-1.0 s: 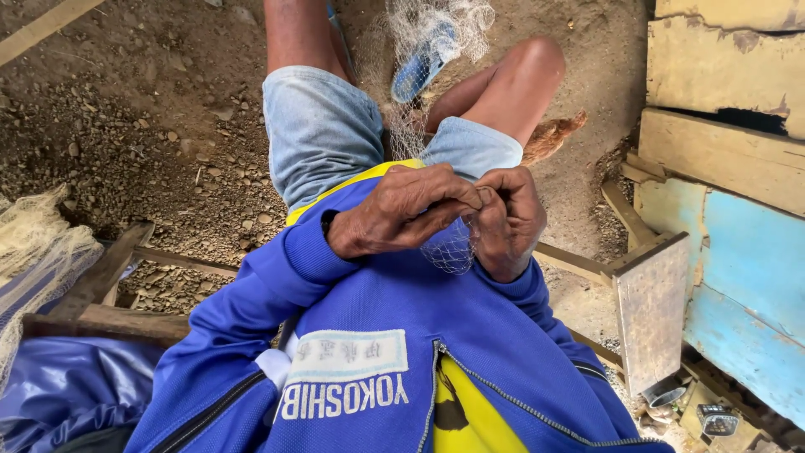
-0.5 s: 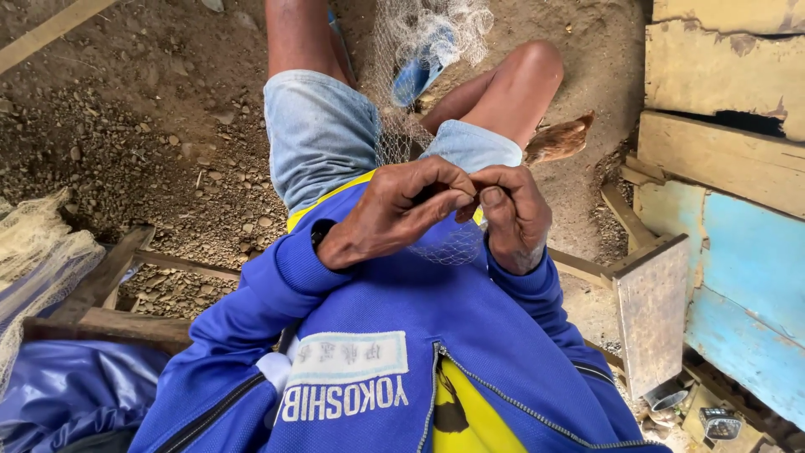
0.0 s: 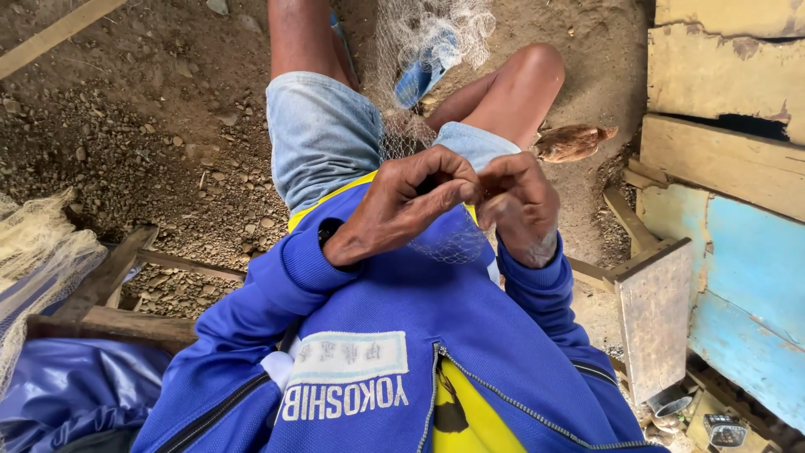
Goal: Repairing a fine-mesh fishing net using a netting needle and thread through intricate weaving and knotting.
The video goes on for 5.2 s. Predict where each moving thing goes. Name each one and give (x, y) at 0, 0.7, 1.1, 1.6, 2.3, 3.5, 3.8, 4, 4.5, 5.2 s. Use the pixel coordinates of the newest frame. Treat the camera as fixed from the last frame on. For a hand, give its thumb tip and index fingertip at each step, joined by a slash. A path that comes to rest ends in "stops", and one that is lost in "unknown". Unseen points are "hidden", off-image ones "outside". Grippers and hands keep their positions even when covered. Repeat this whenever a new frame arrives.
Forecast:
left hand: (474, 187)/(474, 187) (466, 186)/(470, 191) (470, 186)/(461, 192) (470, 182)/(472, 185) (470, 199)/(474, 198) (462, 182)/(459, 196) (470, 195)/(460, 206) (465, 196)/(453, 205) (465, 189)/(461, 196) (463, 203)/(472, 200)
right hand: (490, 194)/(484, 177) (495, 185)/(492, 184) (465, 205)/(471, 193) (472, 198)/(475, 184) (486, 188)/(484, 186) (506, 194)/(492, 198) (500, 194)/(487, 199) (494, 196)/(481, 200) (471, 196)/(476, 185) (477, 187)/(470, 186)

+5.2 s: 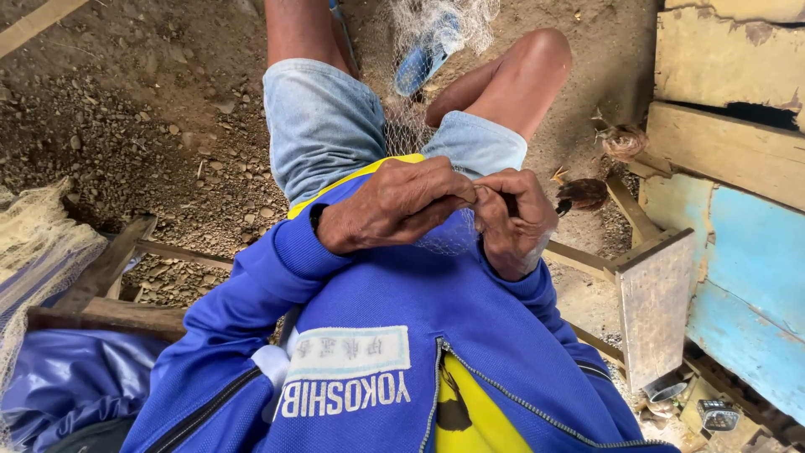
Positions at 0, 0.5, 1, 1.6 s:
left hand: (466, 200)/(476, 198) (460, 175)/(467, 178) (463, 190)/(455, 201) (467, 194)/(460, 197)
right hand: (480, 183)/(473, 181) (499, 183)/(494, 182) (496, 185)/(491, 184) (463, 226)/(469, 177)

